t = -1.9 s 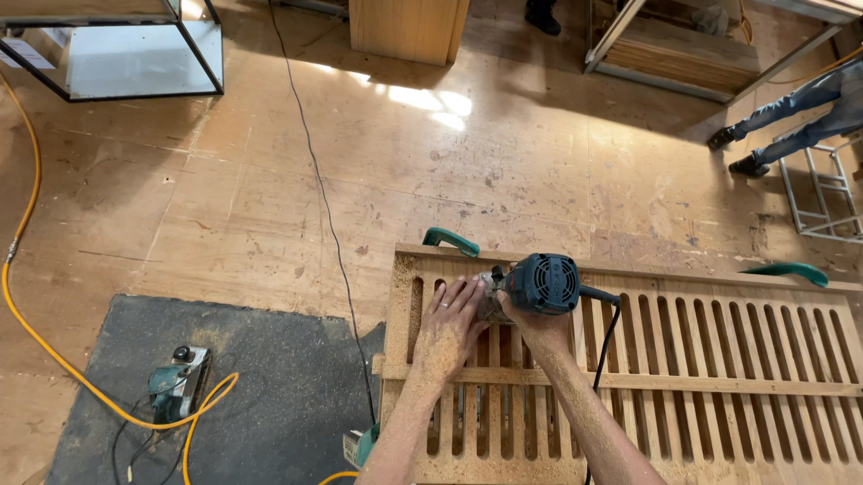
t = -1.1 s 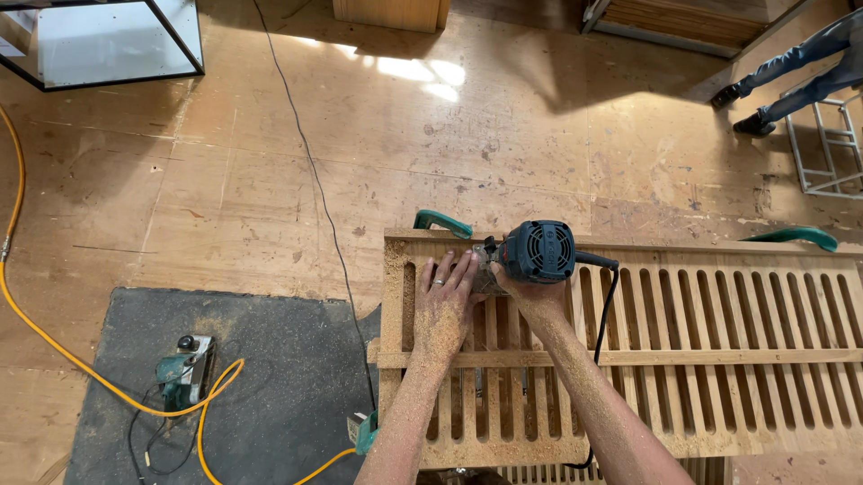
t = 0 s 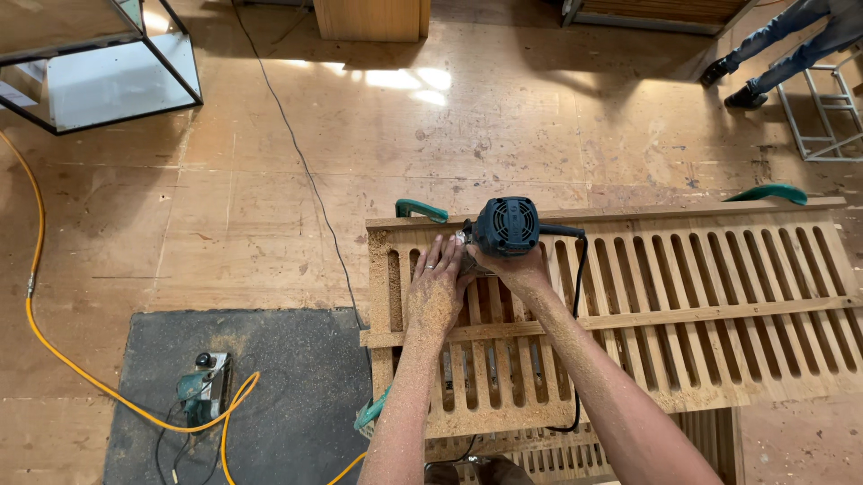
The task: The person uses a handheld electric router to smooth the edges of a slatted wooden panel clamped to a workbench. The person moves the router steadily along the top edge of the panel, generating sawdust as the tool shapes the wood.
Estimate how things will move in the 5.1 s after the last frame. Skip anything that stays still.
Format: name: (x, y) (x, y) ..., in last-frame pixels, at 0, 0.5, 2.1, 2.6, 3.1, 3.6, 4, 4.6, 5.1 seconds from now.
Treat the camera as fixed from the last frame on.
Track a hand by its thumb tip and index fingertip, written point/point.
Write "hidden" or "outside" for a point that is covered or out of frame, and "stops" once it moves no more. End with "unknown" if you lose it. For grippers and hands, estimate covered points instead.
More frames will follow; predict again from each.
blue handheld electric router: (503, 230) (501, 265) (483, 247) (494, 269) (499, 279) (501, 286) stops
left hand: (475, 279)/(462, 244) (464, 301)/(462, 271) (478, 347)/(457, 321) (484, 346)/(459, 289) (481, 345)/(462, 302) (483, 342)/(465, 309) (482, 343)/(464, 312) (484, 342)/(460, 290) (483, 343)/(462, 295)
right hand: (463, 243)/(496, 216) (465, 276)/(499, 243) (497, 234)/(486, 230) (467, 279)/(475, 275) (469, 294)/(485, 265) (465, 305)/(485, 270) (459, 297)/(480, 267) (472, 300)/(488, 277) (489, 294)/(496, 273)

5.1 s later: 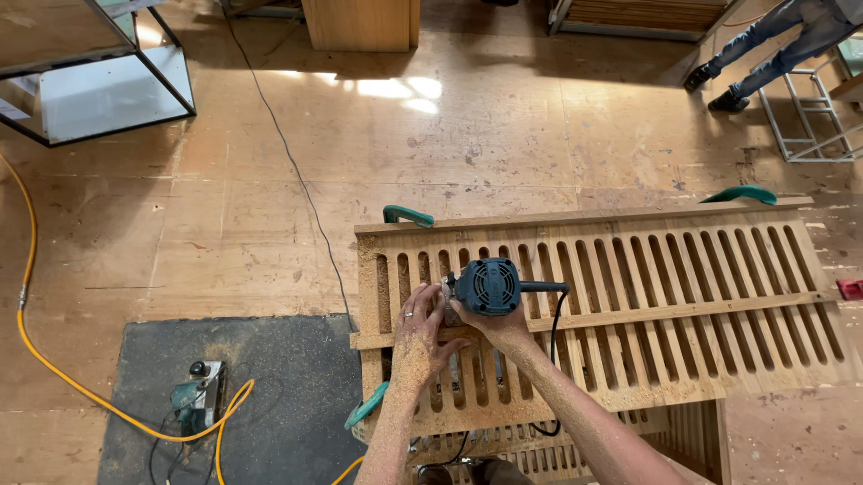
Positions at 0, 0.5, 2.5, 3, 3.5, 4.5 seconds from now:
blue handheld electric router: (484, 290) (483, 254) (482, 242) (473, 240) (473, 258) (482, 285)
left hand: (468, 343)/(447, 297) (471, 344)/(446, 291) (443, 273)/(438, 249) (446, 268)/(440, 246) (450, 287)/(444, 265) (454, 313)/(446, 290)
right hand: (474, 296)/(481, 276) (476, 269)/(477, 252) (451, 259)/(459, 243) (442, 257)/(454, 236) (439, 263)/(456, 263) (452, 297)/(459, 277)

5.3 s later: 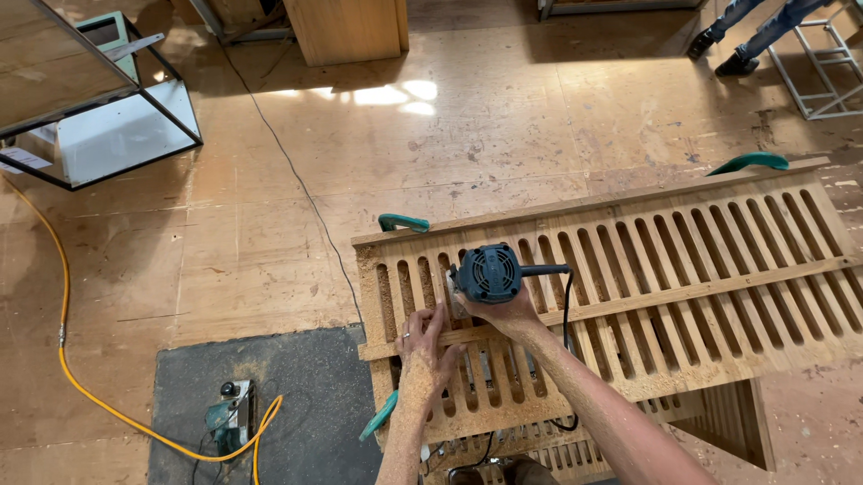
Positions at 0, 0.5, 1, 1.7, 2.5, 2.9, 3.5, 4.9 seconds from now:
blue handheld electric router: (485, 276) (492, 289) (489, 290) (463, 240) (454, 237) (460, 261) (483, 290) (489, 230)
left hand: (462, 343)/(442, 303) (455, 343)/(448, 318) (447, 354)/(446, 333) (448, 351)/(444, 339) (448, 345)/(436, 342) (449, 347)/(438, 339) (458, 346)/(445, 336) (452, 352)/(451, 329)
right hand: (462, 297)/(470, 273) (467, 309)/(475, 284) (465, 307)/(469, 278) (440, 259)/(443, 243) (445, 258)/(455, 220) (451, 280)/(458, 244) (461, 308)/(470, 295) (461, 258)/(474, 220)

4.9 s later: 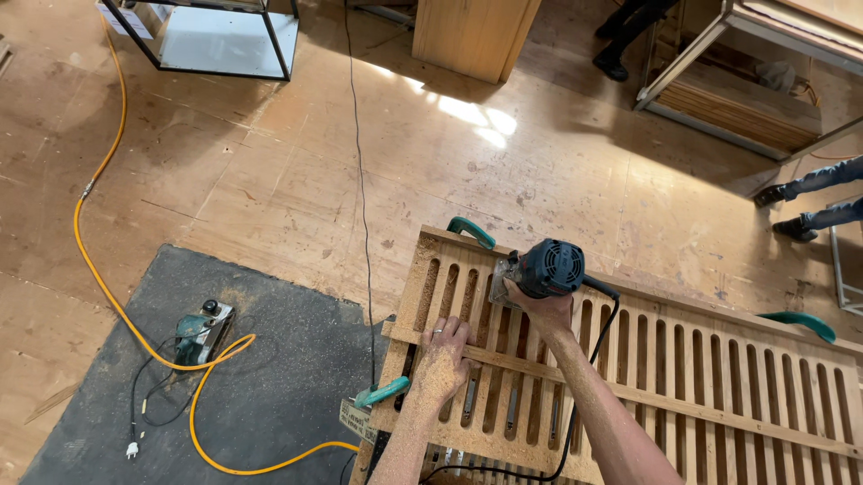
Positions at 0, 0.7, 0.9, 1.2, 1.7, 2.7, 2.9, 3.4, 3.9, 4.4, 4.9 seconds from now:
blue handheld electric router: (542, 272) (537, 312) (540, 314) (541, 305) (548, 276) (556, 249) (528, 255) (521, 271) (516, 298) stops
left hand: (461, 365)/(469, 344) (474, 364)/(468, 344) (489, 341)/(476, 320) (490, 338)/(493, 288) (500, 331)/(496, 283) (503, 311)/(491, 274) (489, 322)/(476, 287) (479, 330)/(473, 290) (471, 339)/(473, 288) (473, 336)/(474, 287) (473, 329)/(473, 285)
right hand: (507, 285)/(531, 257) (483, 309)/(537, 286) (488, 312)/(531, 284) (496, 310)/(535, 283) (504, 285)/(550, 264) (516, 236)/(546, 232) (489, 250)/(518, 238) (487, 269)/(532, 248) (482, 297)/(531, 278) (470, 293)/(513, 274) (479, 293)/(513, 273)

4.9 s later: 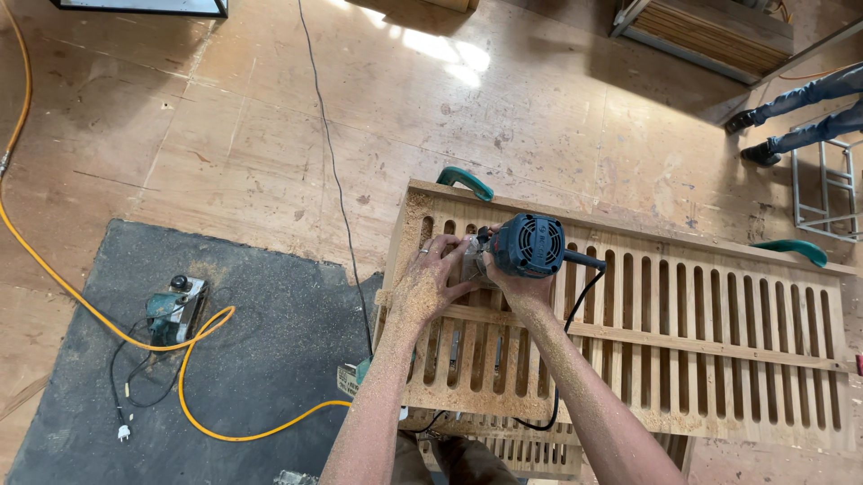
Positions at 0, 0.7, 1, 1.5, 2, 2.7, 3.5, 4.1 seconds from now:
blue handheld electric router: (520, 248) (526, 232) (527, 242) (531, 257) (533, 236) (527, 227) (517, 215) (508, 235)
left hand: (475, 288)/(470, 240) (475, 272)/(468, 232) (467, 266)/(468, 240) (473, 226)/(501, 215) (453, 247)/(450, 213) (468, 248)/(467, 215) (481, 251)/(472, 220) (478, 272)/(471, 237)
right hand: (476, 248)/(510, 222) (478, 225)/(513, 202) (543, 233)/(524, 218) (494, 256)/(506, 235) (533, 228)/(515, 214) (503, 234)/(504, 209) (473, 220)/(501, 198) (475, 243)/(499, 220)

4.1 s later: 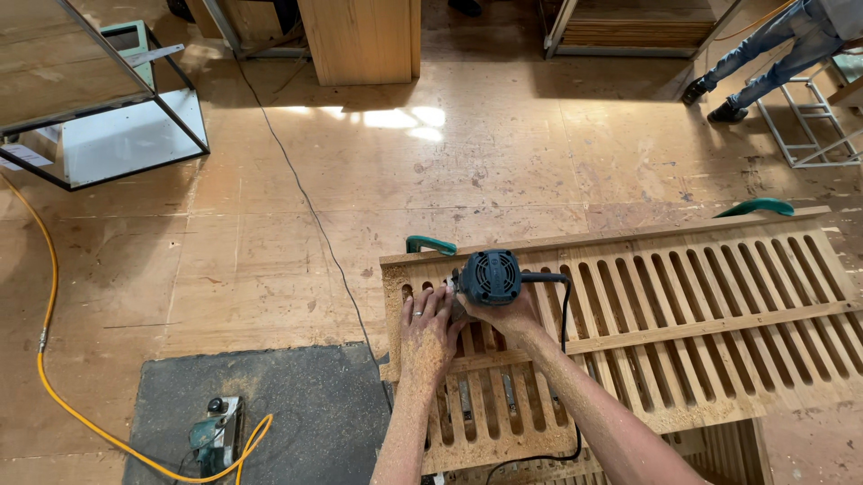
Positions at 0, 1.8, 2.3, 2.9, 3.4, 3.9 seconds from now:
blue handheld electric router: (485, 280) (477, 287) (485, 310) (488, 308) (484, 301) (487, 317)
left hand: (466, 324)/(450, 293) (467, 376)/(435, 326) (475, 371)/(453, 319) (476, 372)/(456, 327) (472, 371)/(444, 313) (472, 371)/(453, 322)
right hand: (458, 296)/(477, 267) (487, 274)/(473, 274) (493, 299)/(477, 294) (463, 328)/(469, 306) (462, 316)/(465, 298) (504, 304)/(476, 304)

